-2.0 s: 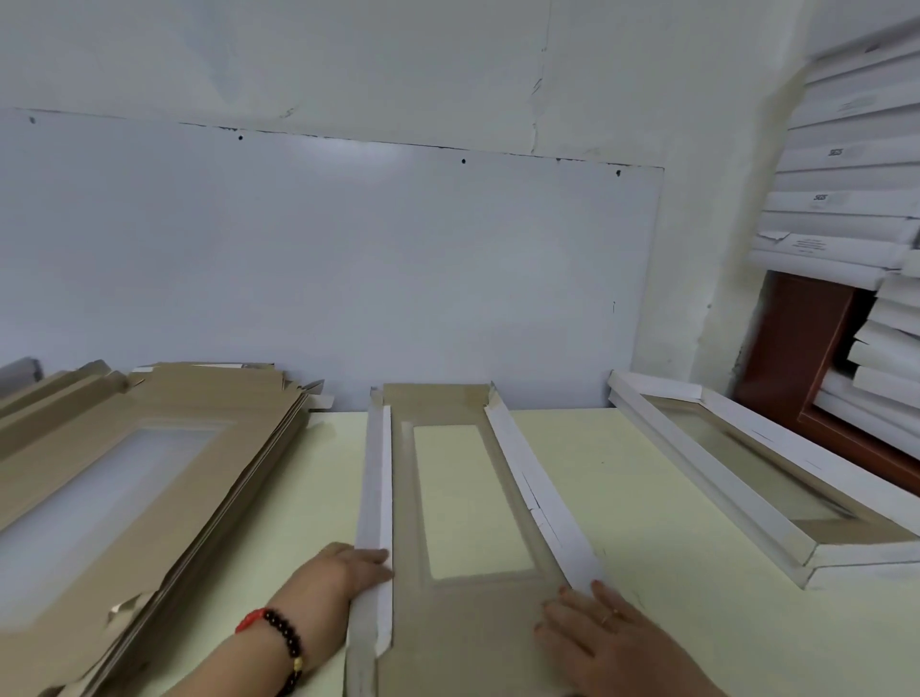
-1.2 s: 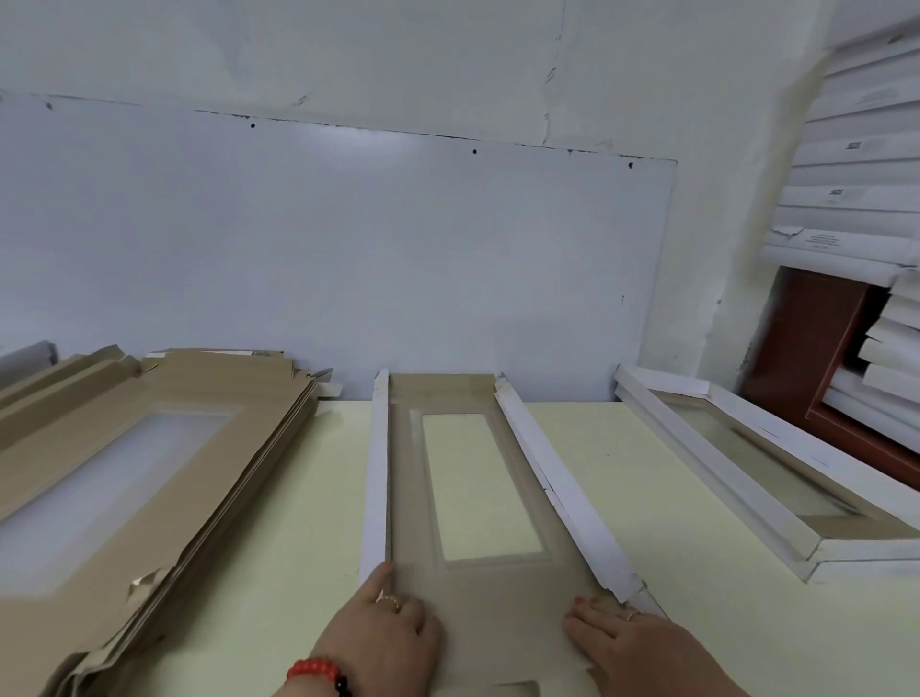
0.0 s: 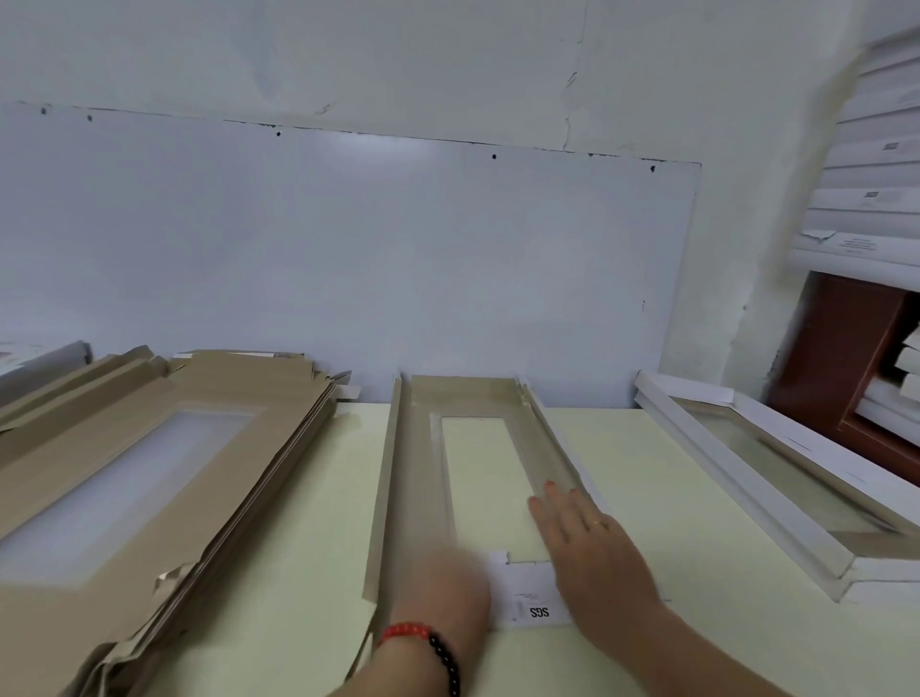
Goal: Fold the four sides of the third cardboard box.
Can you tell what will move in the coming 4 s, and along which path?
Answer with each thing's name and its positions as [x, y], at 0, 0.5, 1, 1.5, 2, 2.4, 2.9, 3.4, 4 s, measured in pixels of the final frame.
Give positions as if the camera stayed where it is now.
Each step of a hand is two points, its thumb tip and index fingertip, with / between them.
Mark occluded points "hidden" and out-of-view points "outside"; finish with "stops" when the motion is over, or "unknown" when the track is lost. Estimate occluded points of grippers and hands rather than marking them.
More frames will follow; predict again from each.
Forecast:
left hand: [457, 582]/[461, 564] [499, 597]/[496, 542] [509, 605]/[485, 545] [500, 619]/[469, 543] [506, 618]/[449, 521] [474, 583]/[468, 529] [459, 615]/[477, 605] [485, 619]/[496, 548] [464, 609]/[447, 548]
right hand: [578, 575]/[544, 512] [504, 609]/[475, 570] [536, 586]/[527, 555] [545, 632]/[565, 612] [547, 584]/[571, 505] [586, 588]/[574, 509] [598, 638]/[578, 598] [516, 613]/[517, 631] [555, 603]/[567, 606]

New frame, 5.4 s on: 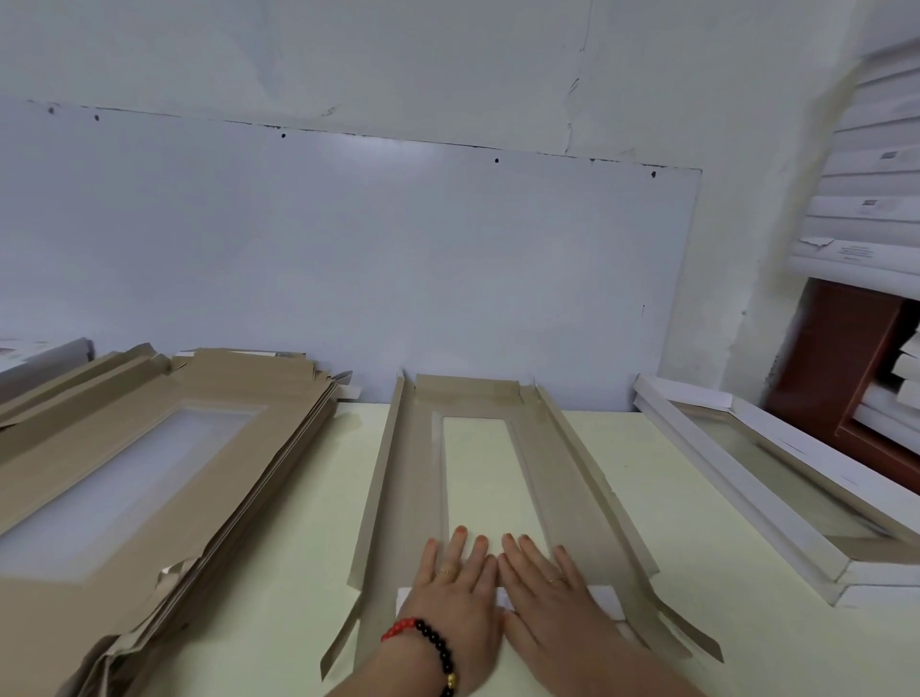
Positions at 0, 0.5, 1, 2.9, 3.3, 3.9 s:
white and brown cardboard box with window: [490, 506] [491, 505] [492, 505] hidden [522, 551] [544, 525]
left hand: [497, 604]/[497, 541] [516, 620]/[460, 544] [487, 612]/[444, 544] unknown
right hand: [505, 594]/[517, 614] [531, 610]/[548, 540] [616, 632]/[626, 632] unknown

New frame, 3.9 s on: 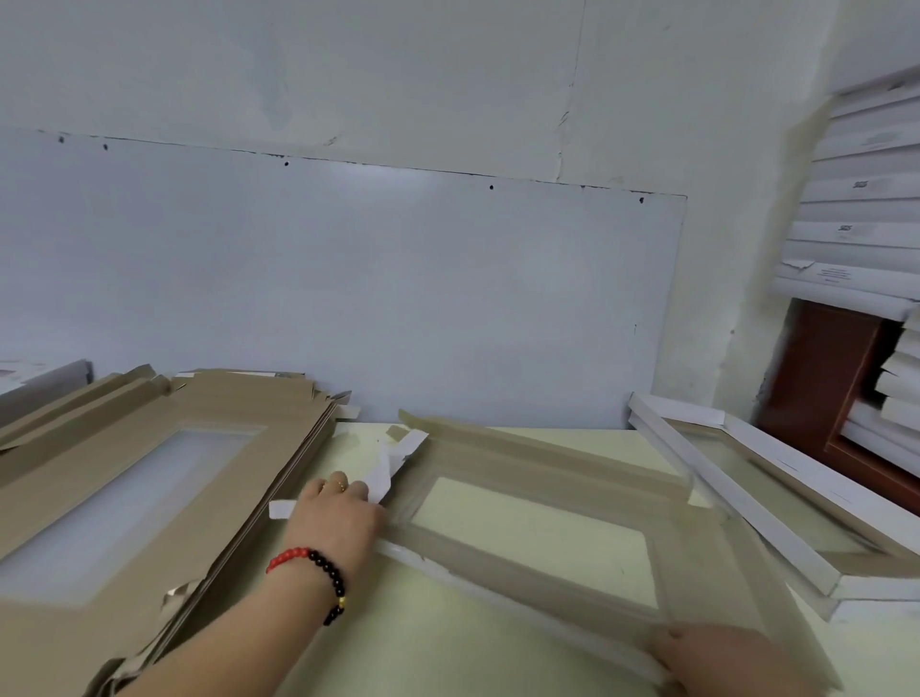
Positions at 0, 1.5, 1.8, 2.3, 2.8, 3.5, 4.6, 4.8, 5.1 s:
white and brown cardboard box with window: [543, 543] [497, 534] [497, 528] stops
left hand: [345, 520]/[367, 517] [478, 668]/[487, 648] [448, 628]/[456, 622] [465, 600]/[466, 534] [490, 611]/[468, 554] [431, 588]/[410, 538] [455, 653]/[470, 633] [469, 654]/[483, 633] [493, 617]/[505, 550]
right hand: [635, 668]/[617, 632] outside/[602, 692] [630, 637]/[627, 632] [561, 580]/[569, 552] [500, 612]/[500, 552] [622, 596]/[602, 537] outside outside/[537, 684] [500, 665]/[502, 608]

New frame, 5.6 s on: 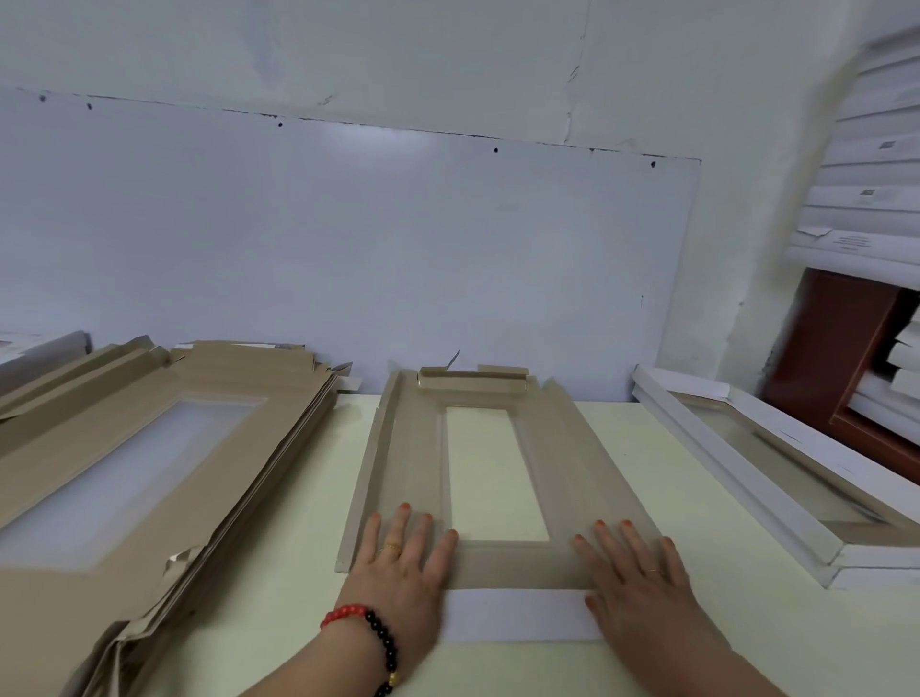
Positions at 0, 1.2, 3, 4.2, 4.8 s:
left hand: [431, 575]/[449, 515] [478, 559]/[463, 511] [483, 667]/[480, 639] [382, 518]/[381, 510] [416, 532]/[442, 541]
right hand: [601, 567]/[584, 544] [517, 557]/[520, 512] [614, 633]/[626, 641] [608, 551]/[597, 535] [587, 544]/[580, 527]

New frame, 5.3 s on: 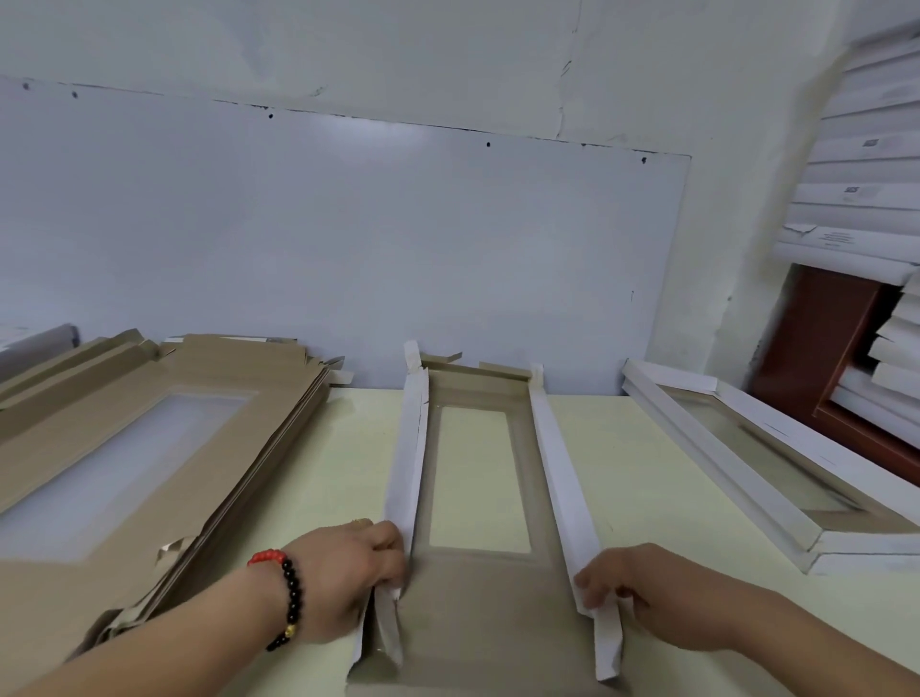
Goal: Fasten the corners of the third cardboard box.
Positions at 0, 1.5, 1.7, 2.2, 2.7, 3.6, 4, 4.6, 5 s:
left hand: [361, 582]/[403, 579] [412, 599]/[389, 622] [401, 602]/[417, 622] [405, 664]/[418, 599] [401, 560]/[410, 543] [404, 577]/[417, 578] [398, 576]/[413, 572] [409, 591]/[412, 590] [406, 592]/[417, 587]
right hand: [631, 590]/[579, 599] [600, 639]/[591, 621] [630, 679]/[581, 620] [617, 684]/[577, 603] [599, 583]/[585, 573] [596, 663]/[611, 639] [490, 602]/[498, 592] [447, 549]/[432, 551] [423, 523]/[420, 513]

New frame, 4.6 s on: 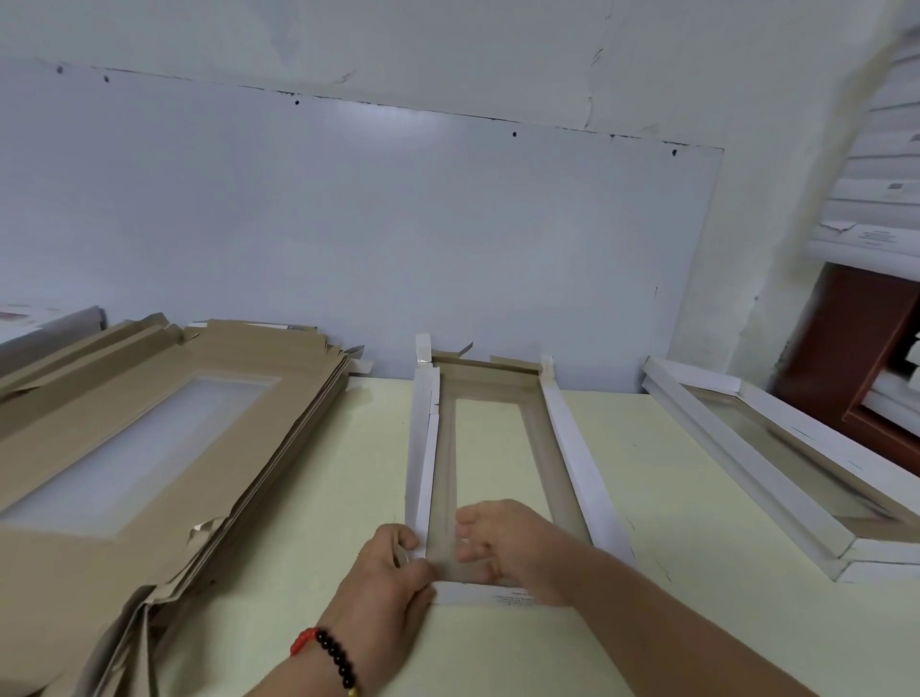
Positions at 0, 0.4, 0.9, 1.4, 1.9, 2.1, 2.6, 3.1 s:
left hand: [431, 580]/[434, 579] [428, 580]/[438, 576] [404, 584]/[424, 573] [423, 585]/[418, 559] [431, 601]/[414, 551] [430, 596]/[416, 565] [418, 563]/[420, 562] [461, 581]/[472, 564]
right hand: [469, 540]/[455, 541] [444, 513]/[442, 504] [433, 543]/[418, 550] [416, 570]/[433, 579] [433, 565]/[457, 590] [406, 575]/[458, 588] [490, 586]/[489, 575] [502, 602]/[514, 594]

